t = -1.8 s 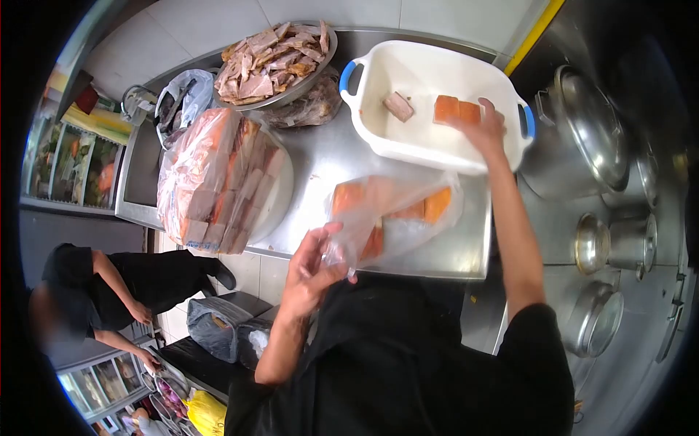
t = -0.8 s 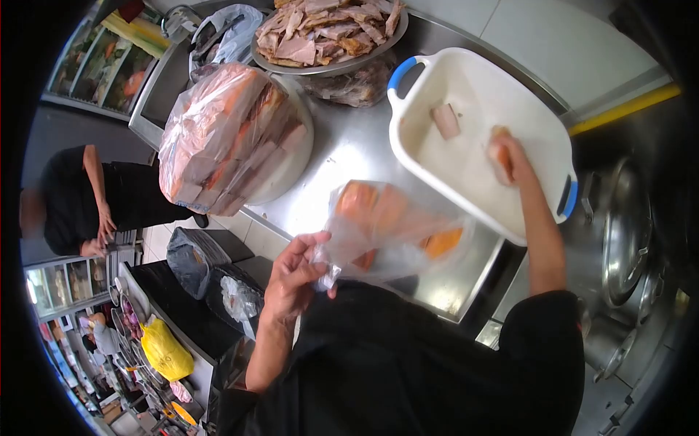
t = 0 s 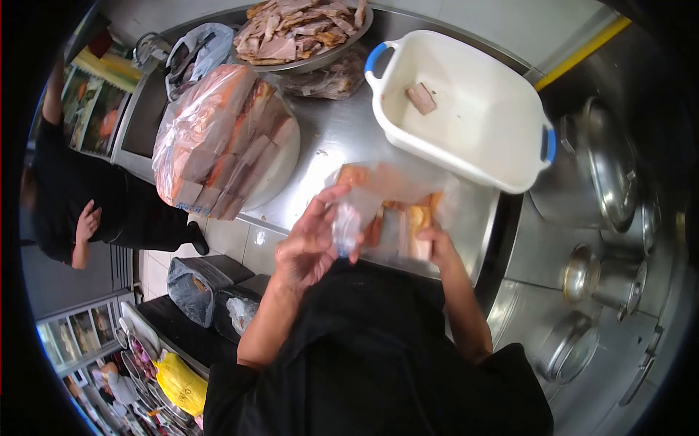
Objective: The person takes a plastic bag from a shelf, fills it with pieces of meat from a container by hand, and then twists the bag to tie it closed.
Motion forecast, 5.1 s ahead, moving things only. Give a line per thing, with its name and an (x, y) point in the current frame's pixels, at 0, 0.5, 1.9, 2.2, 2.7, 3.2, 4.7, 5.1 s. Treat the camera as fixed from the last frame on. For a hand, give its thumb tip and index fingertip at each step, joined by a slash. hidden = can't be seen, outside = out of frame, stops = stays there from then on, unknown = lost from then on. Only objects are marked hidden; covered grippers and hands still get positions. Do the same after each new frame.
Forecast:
clear plastic bag: (388, 209) (375, 212) (380, 214) (407, 220) (419, 214) (402, 210) (407, 225) (387, 221)
large orange-skinned pork block: (417, 231) (425, 215) (418, 233) (419, 235) (419, 235) (433, 225) (404, 227) (404, 227)
left hand: (322, 247)/(348, 190) (338, 263)/(385, 223) (300, 265)/(361, 214) (300, 251)/(355, 201) (340, 235)/(333, 197) (448, 242)/(458, 193) (398, 215)/(396, 180) (272, 171)/(283, 178)
right hand: (419, 233)/(408, 209) (450, 214)/(438, 187) (398, 239)/(431, 214) (458, 223)/(490, 217) (504, 205)/(487, 209) (498, 205)/(479, 193) (486, 227)/(470, 188) (503, 213)/(486, 167)

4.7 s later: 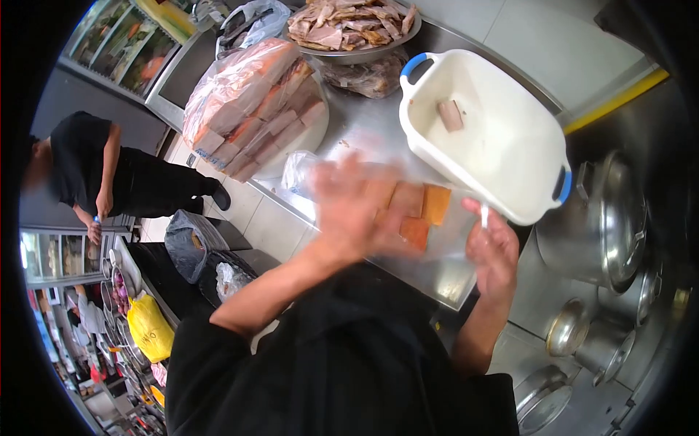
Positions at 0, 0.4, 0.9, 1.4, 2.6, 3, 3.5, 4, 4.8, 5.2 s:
clear plastic bag: (399, 216) (379, 205) (388, 208) (397, 211) (374, 173) (367, 181) (370, 197) (387, 198) (326, 200) (365, 193)
small pale pork piece: (450, 114) (450, 114) (450, 114) (450, 114) (449, 103) (402, 214) (387, 208) (387, 208) hidden hidden
left hand: (393, 207)/(398, 170) (289, 135)/(296, 145) (311, 214)/(336, 181) (332, 211)/(349, 195) (312, 186)/(334, 169) (313, 168)/(345, 159) (304, 177)/(334, 168) (307, 139)/(321, 146) (455, 128)/(426, 140) (327, 174)/(323, 169)
right hand: (474, 234)/(468, 197) (494, 224)/(489, 180) (509, 222)/(522, 215) (336, 215)/(353, 176) (441, 115)/(456, 113) (422, 249)/(408, 209) (413, 264)/(419, 215) (496, 271)/(496, 270) (330, 191)/(344, 197) (409, 197)/(423, 213)

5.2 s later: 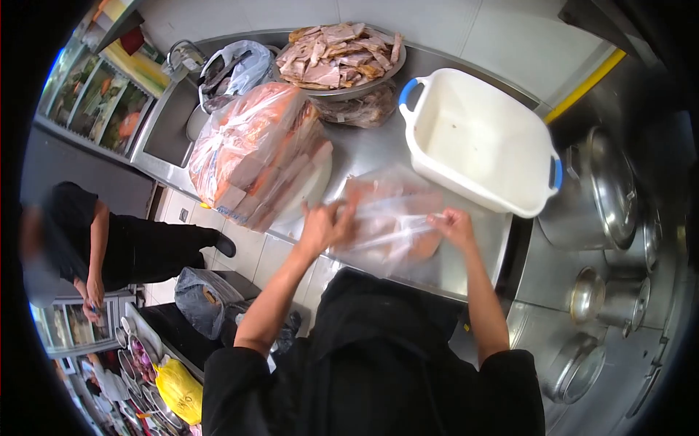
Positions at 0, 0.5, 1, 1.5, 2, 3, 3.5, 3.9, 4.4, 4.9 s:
clear plastic bag: (390, 221) (388, 221) (382, 223) (379, 224) (374, 220) (386, 217) stops
left hand: (354, 211)/(345, 207) (350, 249)/(345, 238) (352, 268)/(349, 244) (358, 247)/(360, 250) (375, 251)/(376, 250) (372, 226)/(372, 235) (337, 207)/(333, 217) (377, 241)/(362, 203) (367, 238)/(358, 205) (324, 217)/(328, 218)
right hand: (429, 217)/(444, 228) (420, 197)/(435, 206) (422, 179)/(433, 193) (413, 231)/(422, 234) (356, 242)/(355, 244) (384, 221)/(382, 225) (436, 225)/(441, 229) (403, 215)/(398, 189) (420, 203)/(422, 189) (440, 193)/(445, 197)

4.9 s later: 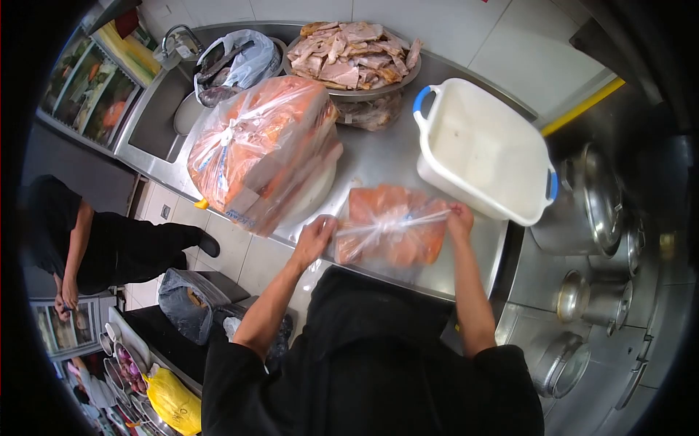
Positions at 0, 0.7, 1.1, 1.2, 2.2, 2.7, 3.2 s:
clear plastic bag: (391, 227) (386, 229) (390, 228) (391, 231) (408, 221) stops
left hand: (333, 221)/(335, 222) (347, 229)/(335, 214) (357, 226)/(344, 207) (372, 222)/(370, 206) (391, 214)/(388, 222) (385, 210)/(389, 211) (394, 216)/(390, 212)
right hand: (445, 200)/(448, 203) (393, 204)/(392, 210) (381, 204)/(380, 211) (384, 205)/(383, 212) (407, 211)/(404, 195) (391, 223)/(391, 217) (396, 217)/(394, 215)

